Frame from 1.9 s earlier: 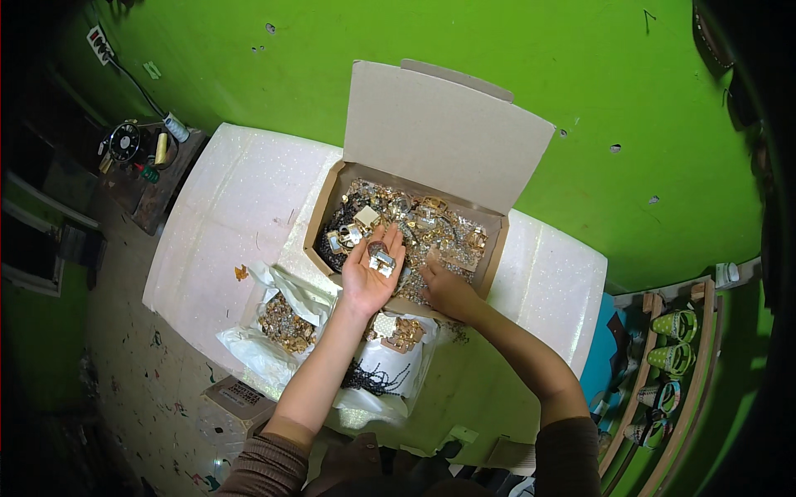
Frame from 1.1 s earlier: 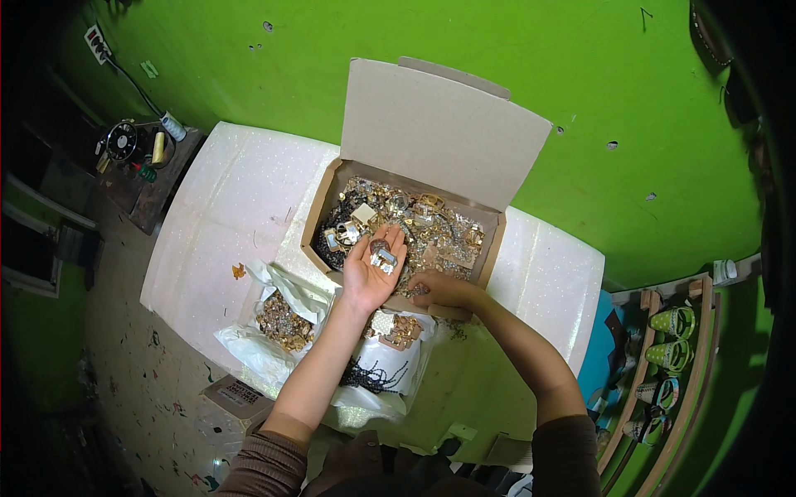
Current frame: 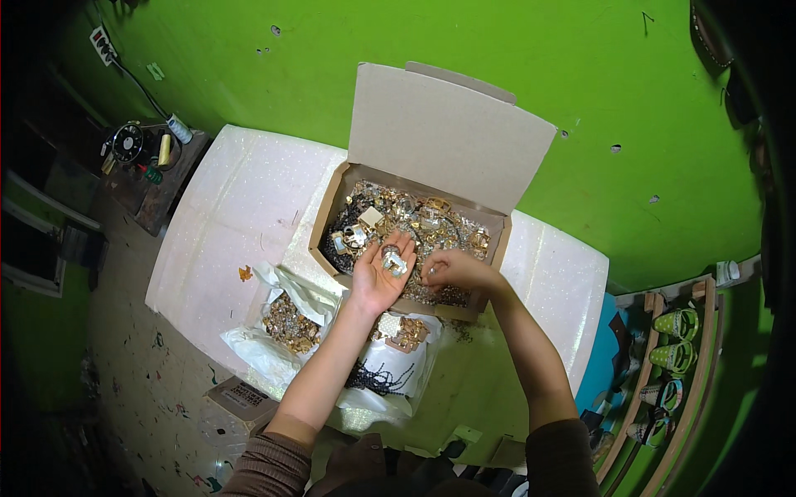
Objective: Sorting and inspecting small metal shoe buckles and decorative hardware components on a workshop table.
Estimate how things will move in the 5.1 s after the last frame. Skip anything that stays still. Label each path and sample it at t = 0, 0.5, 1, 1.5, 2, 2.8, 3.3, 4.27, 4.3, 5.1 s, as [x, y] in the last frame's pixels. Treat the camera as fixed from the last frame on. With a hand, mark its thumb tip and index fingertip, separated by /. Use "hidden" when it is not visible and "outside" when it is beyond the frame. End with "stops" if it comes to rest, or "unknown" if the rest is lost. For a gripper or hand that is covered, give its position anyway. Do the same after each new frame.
handful of small metal hardware: [392, 263] [391, 263] [388, 264] [389, 263] [387, 262] [389, 263] [389, 264] [401, 267] [399, 267] [339, 341]
left hand: [376, 242]/[396, 231] [377, 242]/[397, 234] [380, 243]/[395, 232] [379, 243]/[394, 234] [379, 241]/[394, 232] [380, 242]/[395, 233] [381, 243]/[397, 236] [390, 244]/[402, 242] [388, 245]/[400, 243] [332, 314]/[343, 308]
right hand: [427, 284]/[425, 281] [405, 256]/[399, 246] [419, 286]/[428, 268] [409, 300]/[430, 263] [413, 295]/[430, 263] [424, 298]/[436, 267] [426, 302]/[431, 284] [403, 254]/[398, 246] [406, 250]/[398, 243] [385, 347]/[384, 335]

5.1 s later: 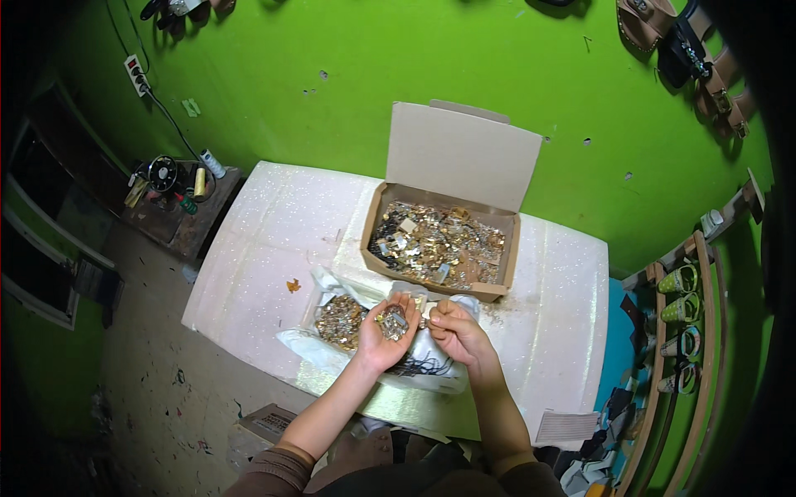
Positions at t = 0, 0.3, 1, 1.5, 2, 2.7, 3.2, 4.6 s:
handful of small metal hardware: [393, 324] [328, 328] [321, 325] [325, 326] [322, 327] [326, 331] [325, 317] [327, 331]
shiny metal buckle: hidden hidden [326, 325] [317, 317] [350, 318] [368, 329] [415, 311] hidden
left hand: [385, 301]/[396, 294] [326, 308]/[335, 301] [320, 308]/[339, 300] [326, 306]/[343, 298] [324, 310]/[338, 302] [329, 313]/[344, 309] [328, 301]/[343, 292] [331, 312]/[341, 312]
right hand: [437, 316]/[434, 308] [378, 332]/[372, 312] [329, 333]/[334, 329] [328, 325]/[330, 320] [352, 325]/[356, 322] [370, 339]/[374, 331] [418, 319]/[425, 310] [334, 324]/[336, 315]

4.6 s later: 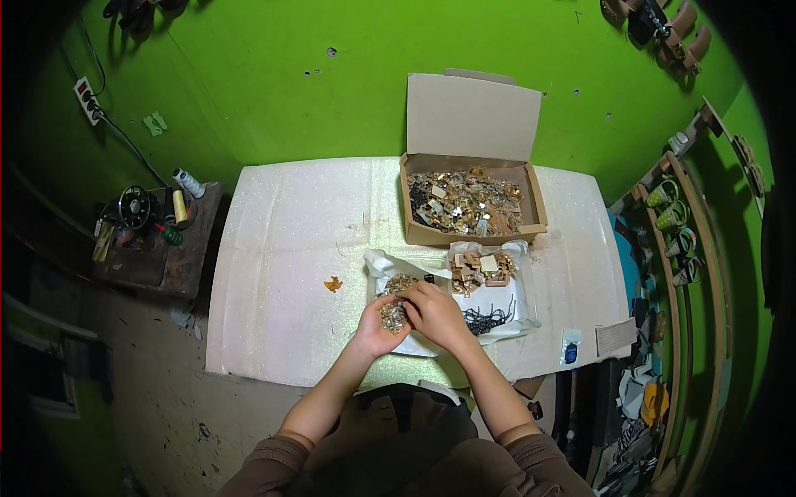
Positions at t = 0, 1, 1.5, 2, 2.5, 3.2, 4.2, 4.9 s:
brown oval ornament: hidden [408, 303] [420, 299] hidden hidden [473, 255] stops
left hand: [391, 297]/[402, 293] [391, 296]/[409, 285] [393, 298]/[411, 286] [390, 289]/[406, 276] stops
right hand: [409, 305]/[406, 295] [420, 309]/[423, 302] [431, 304]/[436, 299] [487, 261]/[489, 257] [482, 269]/[480, 256] [406, 324]/[403, 315] [410, 310]/[415, 302] [416, 303]/[412, 308]

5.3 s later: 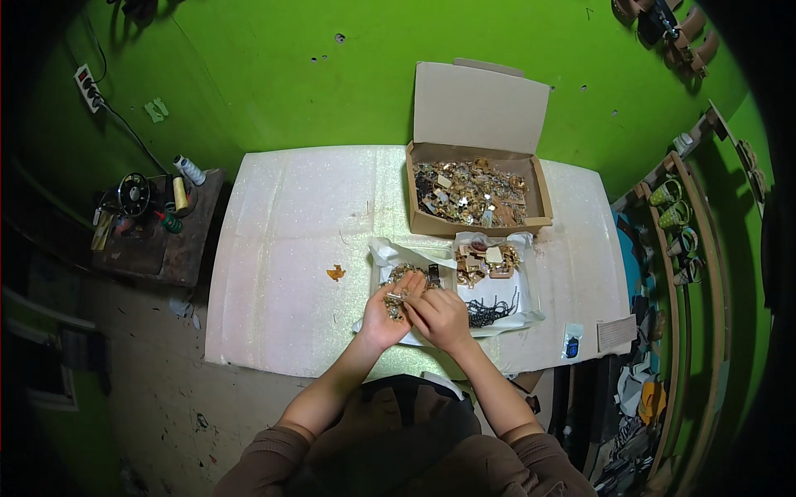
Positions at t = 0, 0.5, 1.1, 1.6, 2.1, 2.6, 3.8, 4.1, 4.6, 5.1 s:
handful of small metal hardware: [394, 306] [394, 305] [403, 298] [400, 297] [396, 301] [395, 304] [403, 284] [411, 287] [392, 279] [395, 278]
rectangular silver buckle: [399, 296] [406, 288] [493, 258] hidden hidden hidden hidden hidden hidden hidden
left hand: [393, 284]/[411, 271] [393, 285]/[411, 272] [403, 279]/[419, 267] [401, 277]/[416, 265] [395, 284]/[415, 269] [394, 285]/[414, 270] [396, 260]/[405, 270] [407, 261]/[419, 274] [382, 260]/[392, 261] [381, 260]/[393, 263]
right hand: [413, 302]/[415, 296] [421, 294]/[423, 290] [502, 266]/[497, 267] [483, 270]/[480, 263] [410, 321]/[409, 312] [412, 316]/[411, 309] [424, 281]/[413, 279] [420, 277]/[414, 273] [433, 281]/[416, 278] [441, 273]/[428, 266]

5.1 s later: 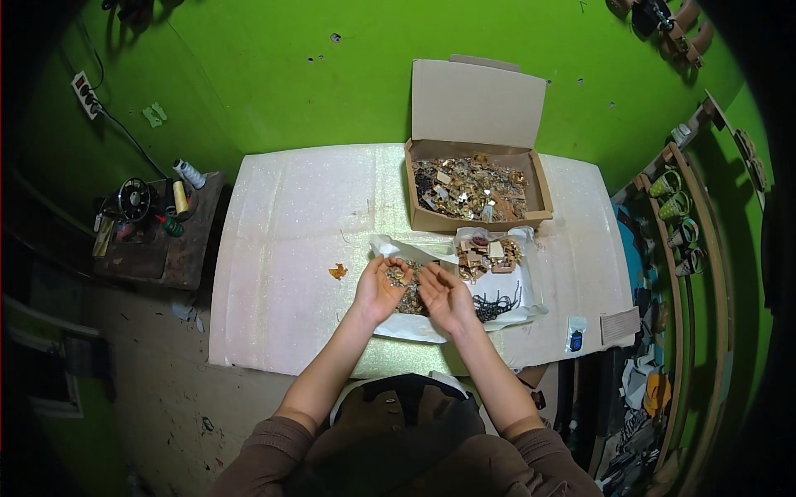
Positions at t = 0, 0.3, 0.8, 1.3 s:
handful of small metal hardware: [397, 276] [415, 283] [413, 292] [424, 287]
left hand: [382, 257]/[394, 260] [409, 256]/[418, 271] [397, 255]/[404, 268] [382, 261]/[389, 265]
right hand: [442, 269]/[429, 262] [423, 272]/[415, 269] [419, 276]/[410, 274] [438, 273]/[424, 273]

